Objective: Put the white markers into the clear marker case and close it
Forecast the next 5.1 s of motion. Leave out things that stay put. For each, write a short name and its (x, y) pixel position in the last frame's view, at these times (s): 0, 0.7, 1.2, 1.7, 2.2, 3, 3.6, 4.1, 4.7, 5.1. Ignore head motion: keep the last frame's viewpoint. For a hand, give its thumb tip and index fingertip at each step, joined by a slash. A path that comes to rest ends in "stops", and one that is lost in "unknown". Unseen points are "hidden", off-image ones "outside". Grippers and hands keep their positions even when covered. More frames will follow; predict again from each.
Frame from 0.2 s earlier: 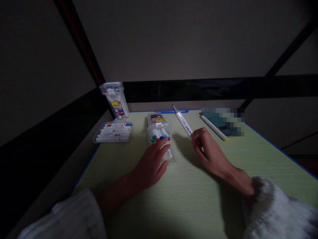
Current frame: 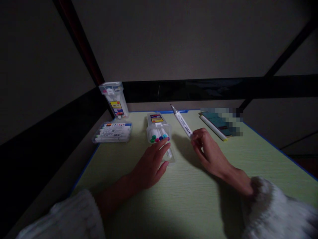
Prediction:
white marker with red end and grey tip: (184, 125) (178, 131) (171, 138) (167, 143) (167, 145) (167, 145) (170, 148) (174, 149) stops
left hand: (166, 162)/(172, 145) (166, 162)/(175, 145) (168, 163)/(178, 146) (169, 164)/(178, 147) (169, 164)/(178, 145) (168, 162)/(176, 143) (169, 166)/(177, 146) stops
right hand: (193, 144)/(192, 142) (191, 148)/(187, 148) (187, 152)/(185, 155) (185, 156)/(181, 157) (184, 157)/(180, 157) (183, 156)/(181, 151) (183, 156)/(185, 156) (184, 158)/(184, 157) (183, 161)/(182, 157) (183, 161)/(180, 158)

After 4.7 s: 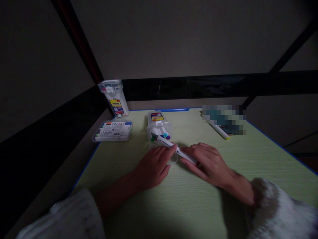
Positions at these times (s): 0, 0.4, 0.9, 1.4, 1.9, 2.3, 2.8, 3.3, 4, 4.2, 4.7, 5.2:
right hand: (183, 161)/(182, 156) (183, 161)/(180, 158) (181, 166)/(177, 158) (180, 166)/(175, 158) (179, 167)/(173, 159) (179, 167)/(174, 160) (177, 168)/(173, 161) (177, 168)/(174, 162) (177, 170)/(172, 161) (176, 175)/(171, 163) (176, 177)/(171, 164) (174, 173)/(176, 169)

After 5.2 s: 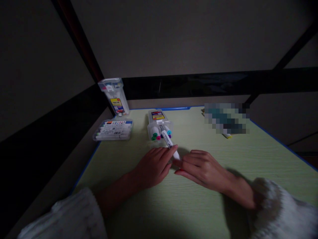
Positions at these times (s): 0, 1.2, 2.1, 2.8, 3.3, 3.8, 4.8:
white marker with red end and grey tip: (171, 146) (170, 145) (169, 144) (169, 144) (169, 144) (167, 143) (165, 139)
right hand: (176, 172)/(177, 168) (178, 168)/(178, 170) (177, 169)/(174, 168) (177, 168)/(174, 167) (178, 169)/(174, 169) (178, 170)/(169, 166) (178, 169)/(164, 158)

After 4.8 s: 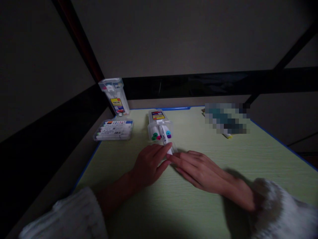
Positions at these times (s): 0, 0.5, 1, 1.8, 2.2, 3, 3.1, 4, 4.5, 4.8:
white marker with red end and grey tip: (165, 139) (165, 136) (164, 134) (163, 131) (163, 130) (162, 129) stops
left hand: (171, 160)/(173, 146) (168, 156)/(169, 148) (165, 153)/(167, 149) (163, 153)/(169, 144) (164, 153)/(169, 140) (166, 153)/(169, 135) (166, 153)/(169, 134) (165, 153)/(166, 133) stops
right hand: (178, 169)/(165, 158) (177, 167)/(164, 153) (176, 166)/(166, 150) (175, 163)/(168, 146) (173, 161)/(168, 140) (170, 159)/(166, 137) (170, 159)/(166, 136) (170, 160)/(165, 138) stops

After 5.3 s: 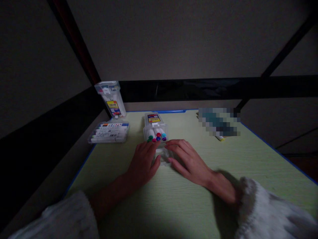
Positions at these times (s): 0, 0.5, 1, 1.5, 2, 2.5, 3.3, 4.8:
white marker with yellow ends: (211, 127) (211, 127) (211, 127) (211, 127) (207, 129) (207, 130) (205, 132) (201, 134)
left hand: (159, 155)/(161, 143) (158, 157)/(162, 151) (157, 157)/(162, 154) (156, 158)/(160, 156) (156, 158)/(160, 157) (157, 158)/(160, 158) (157, 158)/(161, 160) (157, 159)/(161, 161)
right hand: (169, 160)/(164, 151) (181, 148)/(177, 141) (189, 142)/(189, 132) (198, 137)/(200, 129) (199, 136)/(201, 128) (199, 136)/(202, 129) (208, 137)/(201, 130) (200, 138)/(202, 130)

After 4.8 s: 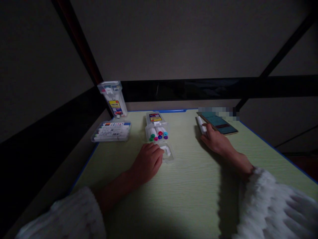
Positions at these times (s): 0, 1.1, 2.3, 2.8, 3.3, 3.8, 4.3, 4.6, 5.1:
white marker with yellow ends: (204, 129) (199, 126) (188, 130) (187, 129) (182, 125) (181, 124) (184, 117) stops
right hand: (202, 136)/(203, 127) (199, 133)/(199, 123) (194, 139)/(191, 128) (194, 137)/(190, 128) (196, 134)/(191, 127) (196, 134)/(191, 128) (200, 130)/(195, 124) (200, 129)/(196, 123) (198, 131)/(193, 124)

